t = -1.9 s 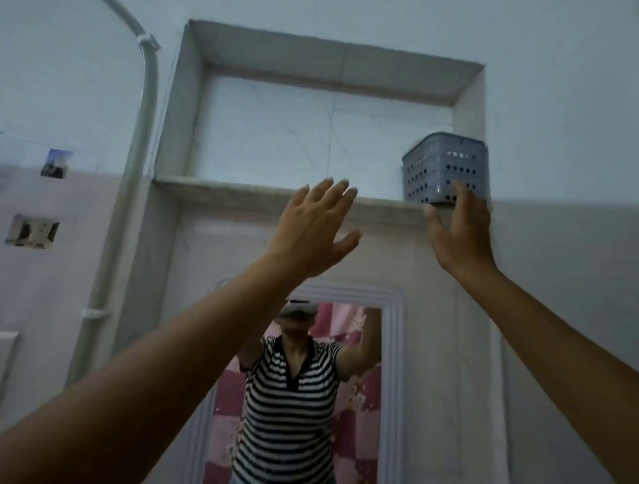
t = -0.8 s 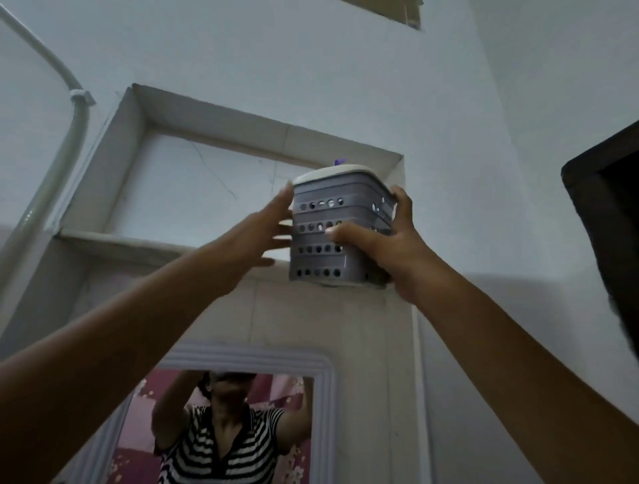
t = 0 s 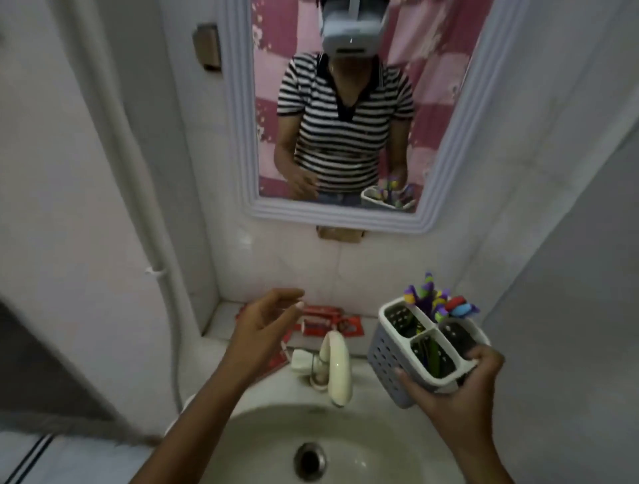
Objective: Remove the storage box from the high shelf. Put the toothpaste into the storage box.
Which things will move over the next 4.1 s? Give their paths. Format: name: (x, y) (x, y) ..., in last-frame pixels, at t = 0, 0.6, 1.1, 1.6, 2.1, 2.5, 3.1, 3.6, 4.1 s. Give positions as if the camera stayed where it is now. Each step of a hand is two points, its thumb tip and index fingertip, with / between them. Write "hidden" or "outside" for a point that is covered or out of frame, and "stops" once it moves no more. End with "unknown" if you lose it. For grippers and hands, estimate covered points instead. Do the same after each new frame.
gray perforated storage box: (424, 354) (389, 381) (383, 375) (386, 377) (387, 376) (387, 376) (385, 379) (388, 377) (394, 387)
large red toothpaste tube with white cap: (274, 364) (275, 358) (315, 274) (370, 317) (369, 359) (365, 368) (363, 374) (366, 370) (369, 374)
large red Closeup toothpaste tube: (332, 326) (332, 326) (332, 326) (332, 326) (332, 326) (332, 326) (340, 325) (385, 267) (415, 375)
left hand: (302, 308)/(307, 296) (267, 372)/(267, 350) (322, 275)/(314, 258) (378, 321)/(367, 307) (364, 341)/(362, 336) (350, 330)/(350, 326) (322, 334)/(320, 316) (398, 303)/(386, 274) (422, 362)/(416, 344)
right hand: (399, 382)/(458, 359) (360, 420)/(419, 369) (350, 414)/(412, 365) (353, 413)/(413, 367) (353, 415)/(412, 366) (355, 414)/(414, 365) (354, 426)/(409, 371) (354, 415)/(417, 366) (357, 415)/(416, 364)

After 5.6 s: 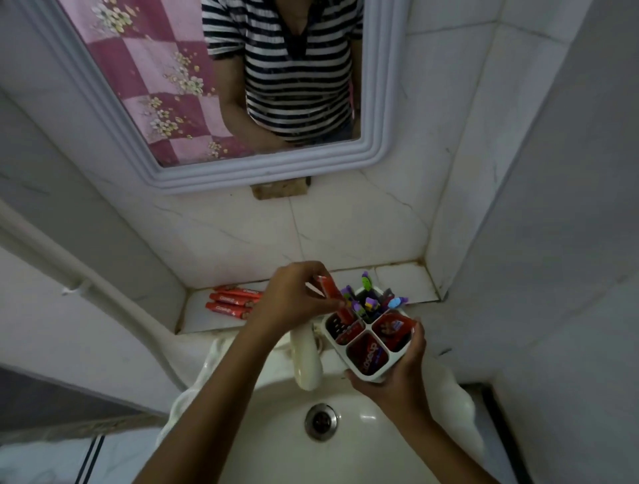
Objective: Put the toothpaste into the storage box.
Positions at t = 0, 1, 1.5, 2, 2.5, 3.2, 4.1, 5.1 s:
gray perforated storage box: (369, 337) (369, 336) (370, 335) (369, 336) (368, 335) (375, 346) (368, 336) (378, 299)
large red toothpaste tube with white cap: (350, 333) (351, 333) (351, 332) (350, 333) (350, 333) hidden (348, 333) (356, 269)
large red Closeup toothpaste tube: (384, 341) (383, 339) (384, 339) (384, 338) (386, 339) (374, 355) (384, 339) (402, 287)
small red toothpaste tube: (228, 310) (250, 294) (334, 297) (343, 323) (344, 324) hidden (342, 320) (349, 274)
small red toothpaste tube: (232, 299) (232, 299) (232, 299) (256, 305) (265, 299) (401, 330) (398, 340) (439, 275)
small red toothpaste tube: (240, 292) (240, 292) (240, 292) (240, 292) (240, 292) (240, 292) (256, 275) (389, 306)
left hand: (346, 305)/(334, 292) (254, 291)/(254, 286) (333, 292)/(327, 282) (243, 307)/(256, 295) (267, 296)/(266, 286) (391, 310)/(395, 292) (256, 286)/(253, 277) (329, 256)/(318, 234)
right hand: (343, 379)/(403, 315) (346, 384)/(400, 317) (345, 381)/(403, 319) (344, 383)/(400, 317) (345, 380)/(407, 315) (341, 376)/(406, 311) (343, 379)/(409, 314) (347, 329)/(427, 254)

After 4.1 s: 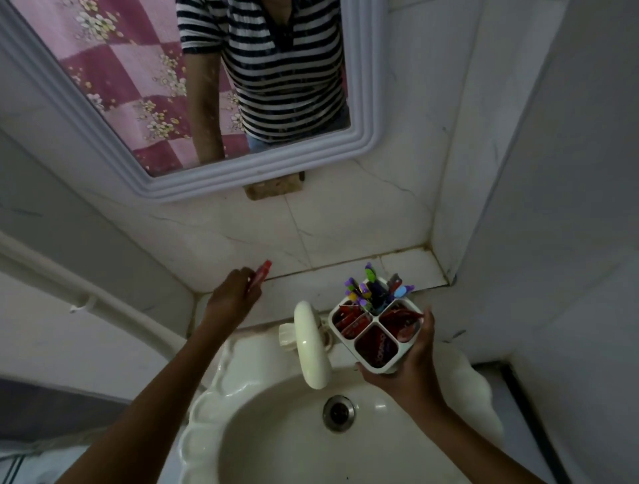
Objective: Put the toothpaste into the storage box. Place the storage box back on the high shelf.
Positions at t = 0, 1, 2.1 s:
gray perforated storage box: (376, 328) (382, 292) hidden
large red toothpaste tube with white cap: (356, 326) (357, 263) hidden
large red Closeup toothpaste tube: (391, 331) (400, 270) hidden
small red toothpaste tube: (347, 316) (345, 255) hidden
small red toothpaste tube: (406, 331) (442, 268) hidden
small red toothpaste tube: (259, 275) (395, 325) hidden
left hand: (261, 287)/(257, 278) (325, 254)/(314, 232) unknown
right hand: (355, 373)/(417, 303) (353, 325)/(429, 241) unknown

